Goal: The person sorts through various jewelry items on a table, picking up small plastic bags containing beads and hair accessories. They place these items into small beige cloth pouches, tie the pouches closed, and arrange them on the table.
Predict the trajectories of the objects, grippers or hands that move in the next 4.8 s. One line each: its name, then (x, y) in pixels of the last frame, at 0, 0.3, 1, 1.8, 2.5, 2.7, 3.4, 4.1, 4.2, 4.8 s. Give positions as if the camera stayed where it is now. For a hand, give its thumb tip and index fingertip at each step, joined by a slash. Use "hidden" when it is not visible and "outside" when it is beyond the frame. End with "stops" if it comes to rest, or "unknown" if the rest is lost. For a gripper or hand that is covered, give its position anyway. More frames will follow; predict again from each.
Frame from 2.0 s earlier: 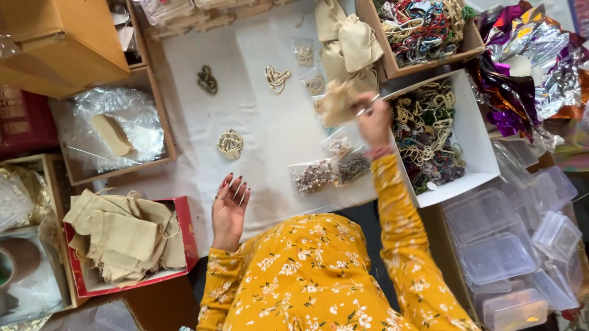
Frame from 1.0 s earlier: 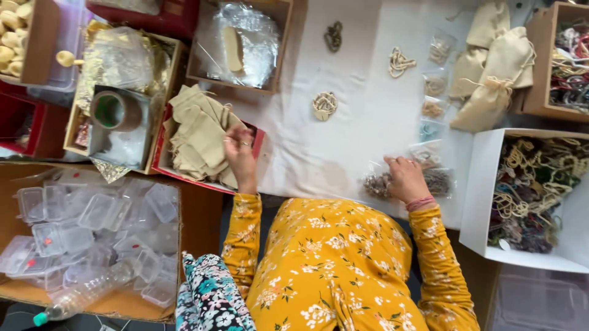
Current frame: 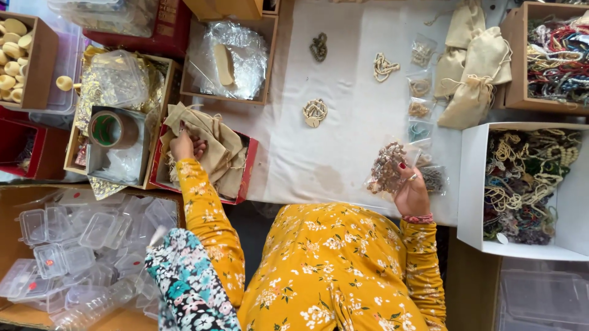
clear bag of brown and white beads: (387, 167) (388, 167) (384, 165) (352, 166) (348, 173) (348, 173) (354, 163) (347, 166) (346, 164) (347, 157)
beige cloth pouch: (202, 144) (204, 141) (308, 153) (314, 156) stops
left hand: (182, 127)/(195, 136) (182, 127)/(197, 133) (329, 160)/(323, 149) (330, 152)/(328, 149) (338, 150)/(335, 151) (338, 149)/(335, 148) (345, 154)/(347, 147) (341, 144)/(352, 144) (338, 141)/(345, 144) (334, 143)/(343, 143)
right hand: (403, 169)/(393, 154) (402, 171)/(394, 154) (392, 166)/(389, 156) (351, 170)/(354, 148) (350, 173)/(345, 162) (351, 170)/(349, 159) (370, 158)/(363, 150) (352, 172)/(350, 154) (351, 168)/(349, 154) (359, 159)/(357, 153)

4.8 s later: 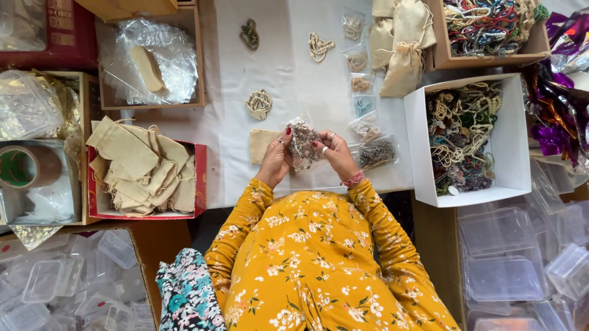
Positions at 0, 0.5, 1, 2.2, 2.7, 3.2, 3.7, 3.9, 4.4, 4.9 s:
left hand: (287, 131)/(297, 130) (301, 145)/(302, 139) (293, 140)/(288, 133) (292, 139)/(296, 137) (294, 140)/(302, 141) (293, 145)/(299, 143) (287, 146)/(290, 124) (286, 144)/(288, 126) (304, 167)/(288, 120) (305, 159)/(301, 136)
right hand: (315, 143)/(312, 137) (317, 143)/(325, 123) (317, 147)/(315, 125) (324, 141)/(325, 129) (327, 141)/(327, 135) (330, 143)/(324, 124) (331, 151)/(322, 133) (324, 147)/(321, 131) (325, 148)/(325, 138) (309, 164)/(309, 139)

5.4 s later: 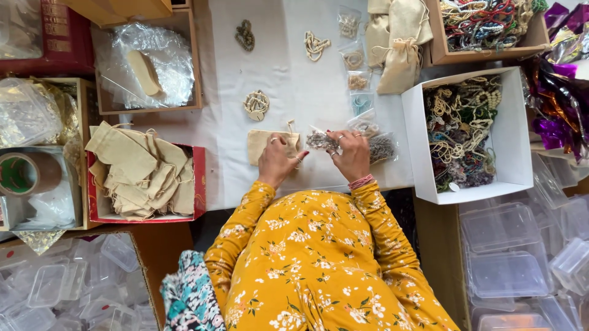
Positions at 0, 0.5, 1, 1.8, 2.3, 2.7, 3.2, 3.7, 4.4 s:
clear bag of brown and white beads: (323, 141) (314, 153) (315, 151) (311, 149) (307, 147) (314, 146) (317, 139) (304, 141) (316, 142)
beige cloth pouch: (272, 147) (275, 148) (278, 143) (274, 132) (271, 130) (274, 131) (280, 127) (273, 136) (290, 156)
left hand: (305, 152)/(282, 142) (290, 150)/(287, 148) (292, 150)/(290, 147) (297, 139)/(295, 137) (299, 134)/(298, 133) (300, 135)/(296, 130) (303, 135)/(302, 131) (289, 134)/(292, 131) (298, 153)/(282, 128)
right hand: (329, 150)/(329, 135) (317, 162)/(312, 145) (315, 159)/(314, 143) (306, 159)/(307, 139) (300, 153)/(299, 139) (306, 148)/(306, 136) (309, 142)/(319, 129) (307, 149)/(303, 140) (316, 142)/(306, 135)

